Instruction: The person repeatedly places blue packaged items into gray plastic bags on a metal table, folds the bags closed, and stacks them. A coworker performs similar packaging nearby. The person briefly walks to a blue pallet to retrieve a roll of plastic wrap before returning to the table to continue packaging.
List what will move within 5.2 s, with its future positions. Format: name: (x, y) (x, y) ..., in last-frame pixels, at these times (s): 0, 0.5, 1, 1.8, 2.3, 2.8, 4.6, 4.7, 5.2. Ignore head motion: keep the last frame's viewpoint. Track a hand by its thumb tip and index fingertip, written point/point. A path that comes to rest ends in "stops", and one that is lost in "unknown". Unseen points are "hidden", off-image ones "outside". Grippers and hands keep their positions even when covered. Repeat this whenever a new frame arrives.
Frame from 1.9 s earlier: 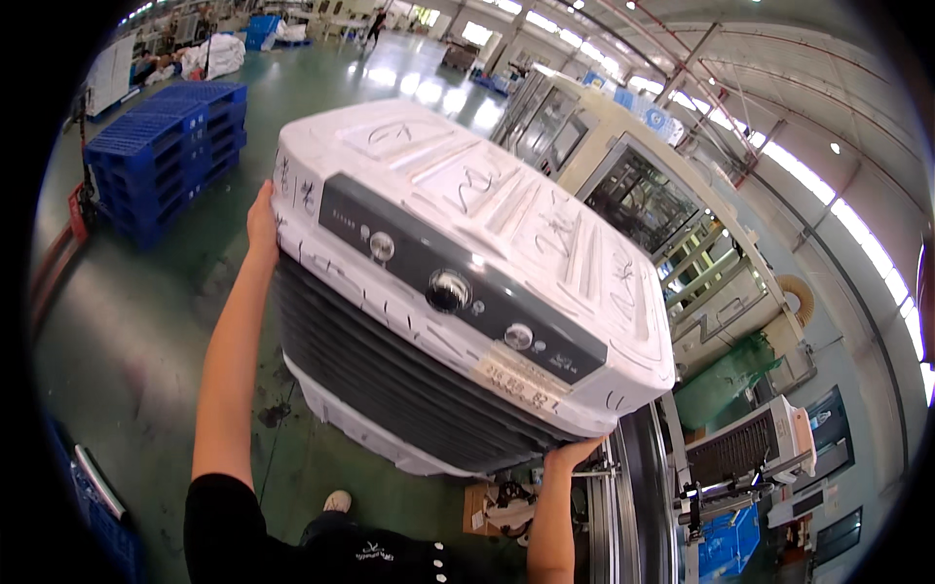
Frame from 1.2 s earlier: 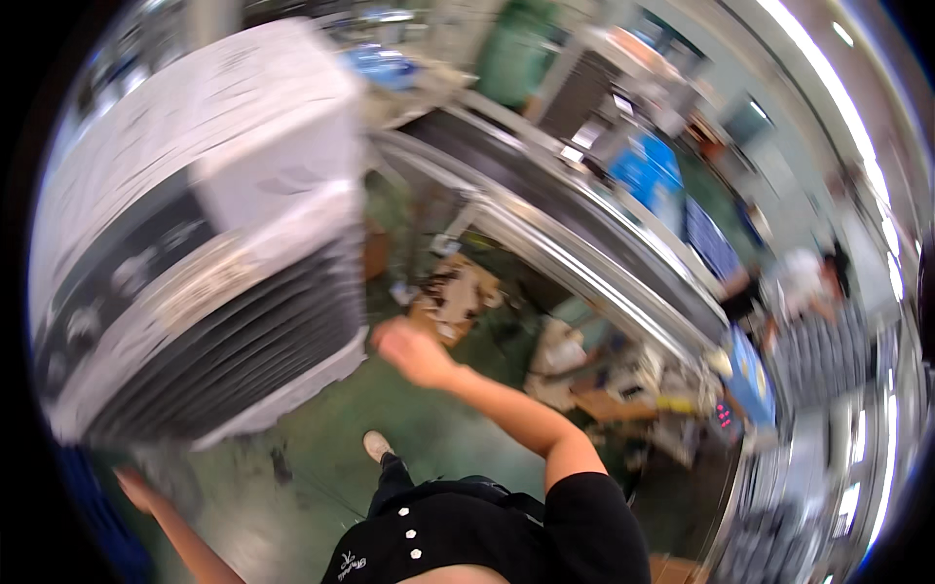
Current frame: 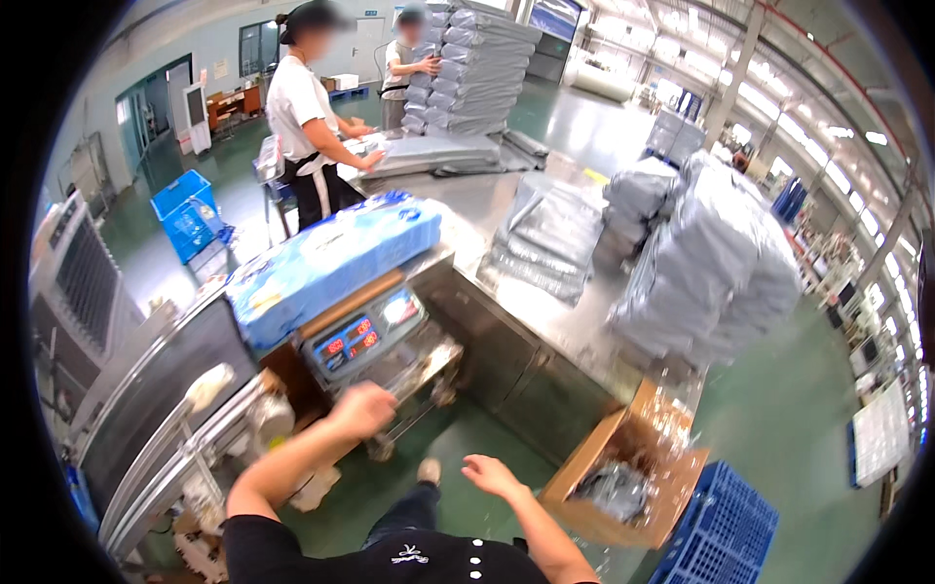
blue tissue pack: (333, 266) (339, 270) (433, 224) (606, 294) (605, 295) (610, 327) (545, 280) (553, 282) hidden
gray plastic mailer bag: (546, 234) (546, 234) (546, 234) (549, 223) (547, 226) (545, 227) (538, 198) (554, 206) hidden
left hand: (381, 415)/(386, 408) (308, 261)/(287, 268) (401, 225)/(392, 227) (517, 235)/(516, 234) (516, 249)/(519, 244) (505, 268)/(511, 267) (525, 212)/(516, 215) (524, 207)/(513, 212) (518, 211)/(520, 208)
right hand: (460, 474)/(461, 462) (432, 355)/(432, 350) (448, 260)/(463, 239) (594, 310)/(619, 294) (598, 304)/(621, 285) (647, 326)/(645, 334) (585, 278)/(573, 285) (585, 272)/(573, 279) unknown

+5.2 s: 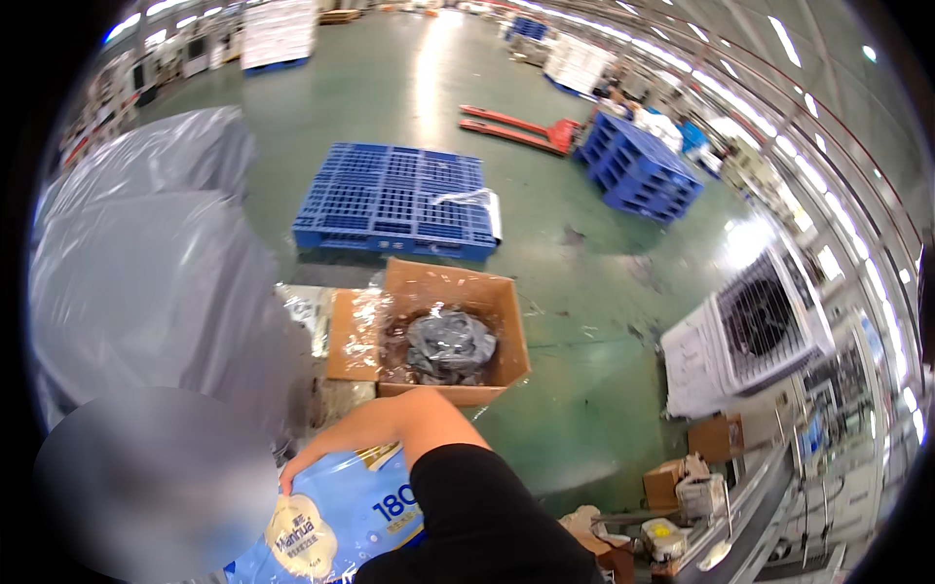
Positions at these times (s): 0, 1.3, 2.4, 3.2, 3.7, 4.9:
blue tissue pack: hidden (327, 518) outside hidden hidden hidden
gray plastic mailer bag: hidden (180, 578) hidden outside outside outside
left hand: outside outside outside (360, 567)/(352, 569) (363, 572)/(372, 574) outside

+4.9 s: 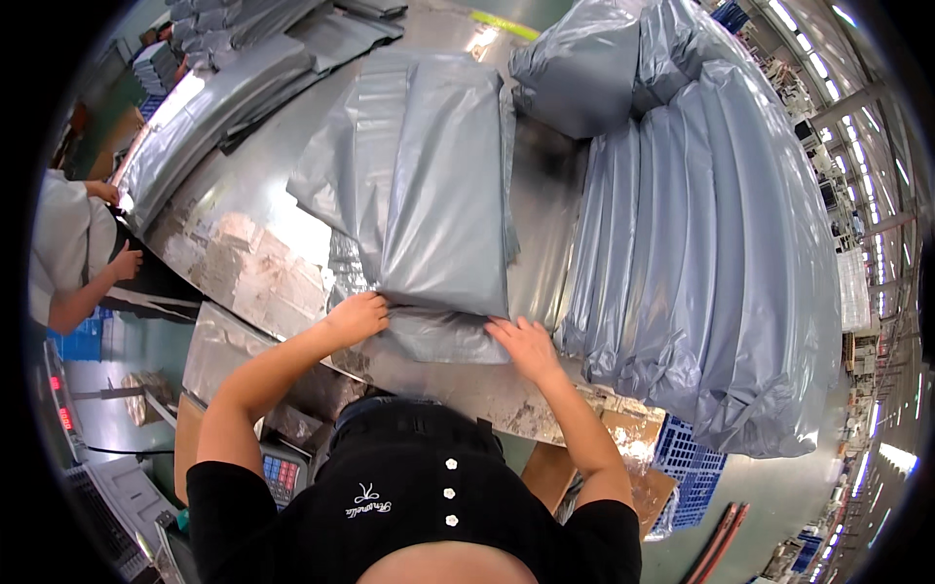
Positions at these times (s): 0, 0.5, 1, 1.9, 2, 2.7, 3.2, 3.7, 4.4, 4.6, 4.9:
gray plastic mailer bag: (446, 197) (452, 179) (480, 109) (600, 31) (597, 43) (606, 33) stops
left hand: (378, 326)/(381, 324) (378, 272)/(380, 271) (408, 189)/(407, 177) (503, 104)/(501, 86) (463, 162)/(467, 139) (425, 358)/(434, 344) (451, 456)/(456, 442) (354, 492)/(351, 482) (375, 539)/(379, 539) (342, 518)/(343, 515) (317, 524)/(316, 518)
right hand: (510, 346)/(494, 329) (502, 277)/(501, 272) (532, 221)/(518, 204) (583, 91)/(584, 98) (585, 85)/(587, 94) (445, 305)/(444, 281) (401, 346)/(396, 327) (369, 336)/(383, 316) (336, 354)/(349, 334) (341, 355)/(357, 337) (355, 350)/(371, 333)

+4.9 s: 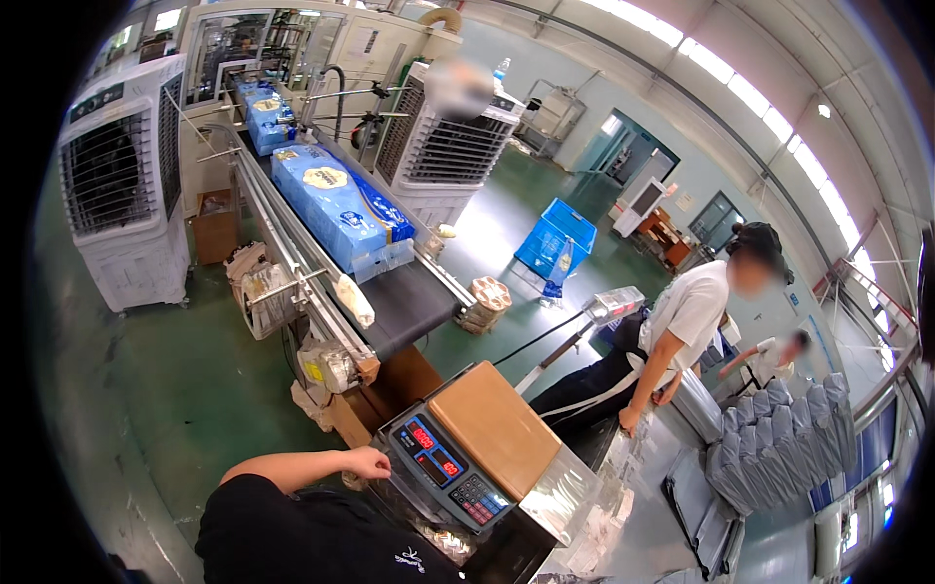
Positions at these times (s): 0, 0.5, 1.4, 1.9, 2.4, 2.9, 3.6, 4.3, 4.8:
blue tissue pack: (340, 204) (340, 204) (442, 326) (539, 499) outside outside outside outside outside
left hand: (388, 477)/(386, 474) (429, 394)/(432, 391) (455, 284)/(460, 269) (571, 483)/(561, 459) (681, 576)/outside outside outside outside outside
right hand: outside outside (421, 518)/(422, 520) (508, 524)/(516, 515) unknown

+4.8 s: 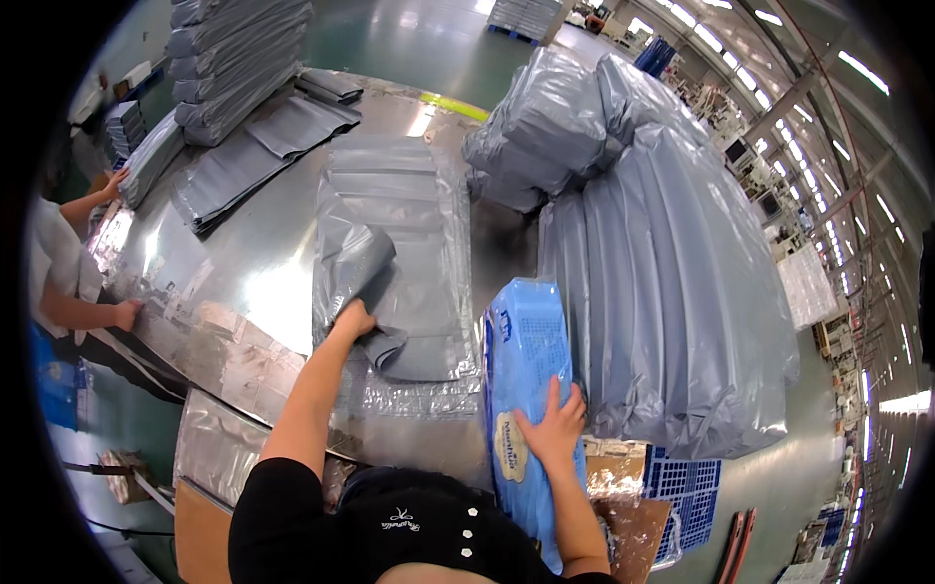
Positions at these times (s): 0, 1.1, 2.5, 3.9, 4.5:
blue tissue pack: (532, 409) (534, 411) (458, 398) (480, 467) hidden
gray plastic mailer bag: (392, 263) (374, 267) (386, 225) (420, 319) (424, 318)
left hand: (375, 319)/(357, 308) (293, 334)/(289, 317) (348, 300)/(347, 292) (404, 472)/(401, 468) (382, 468)/(372, 464)
right hand: (521, 412)/(559, 378) (523, 417)/(561, 382) (489, 350)/(472, 348) (484, 434)/(499, 410) (506, 440)/(511, 443)

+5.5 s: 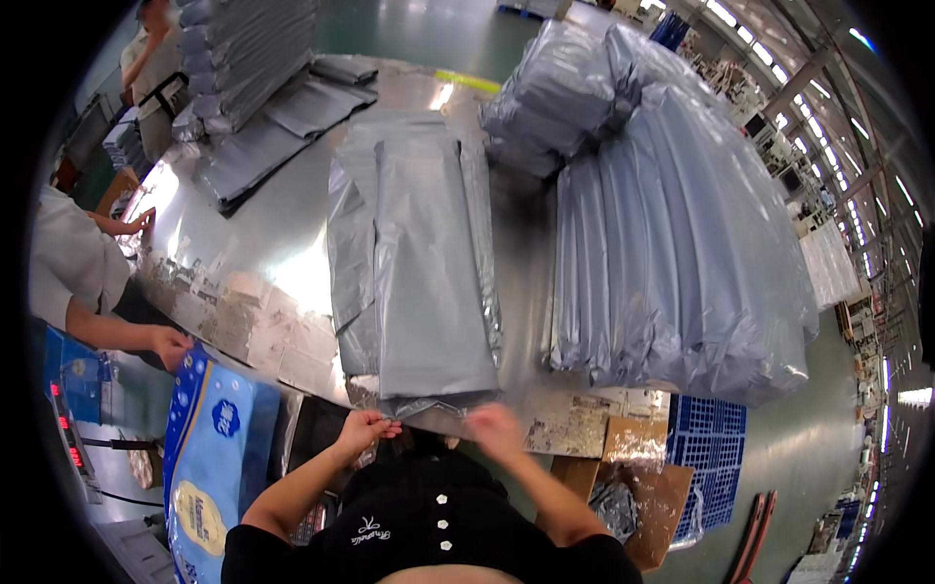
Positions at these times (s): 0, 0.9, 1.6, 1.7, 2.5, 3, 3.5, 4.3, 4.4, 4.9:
gray plastic mailer bag: (431, 270) (423, 252) (485, 135) (526, 82) (563, 53) stops
gray plastic mailer bag: (352, 248) (352, 248) (352, 248) (352, 248) (402, 253) (375, 269) (377, 271) (369, 258) (367, 255) (410, 241)
left hand: (389, 420)/(395, 423) (358, 360)/(360, 354) (408, 232)/(397, 199) (433, 158)/(428, 129) (349, 285)/(343, 278) (293, 340)/(292, 346) (350, 311)/(328, 311) (297, 298)/(286, 276) (308, 301)/(298, 279) (373, 303)/(356, 279)
right hand: (473, 421)/(474, 418) (492, 344)/(493, 347) (560, 246)/(557, 214) (594, 200)/(607, 162) (441, 250)/(457, 242) (470, 232)/(473, 236) (456, 249)/(467, 241) (400, 221)/(410, 223) (408, 214)/(419, 215) (453, 207)/(467, 212)

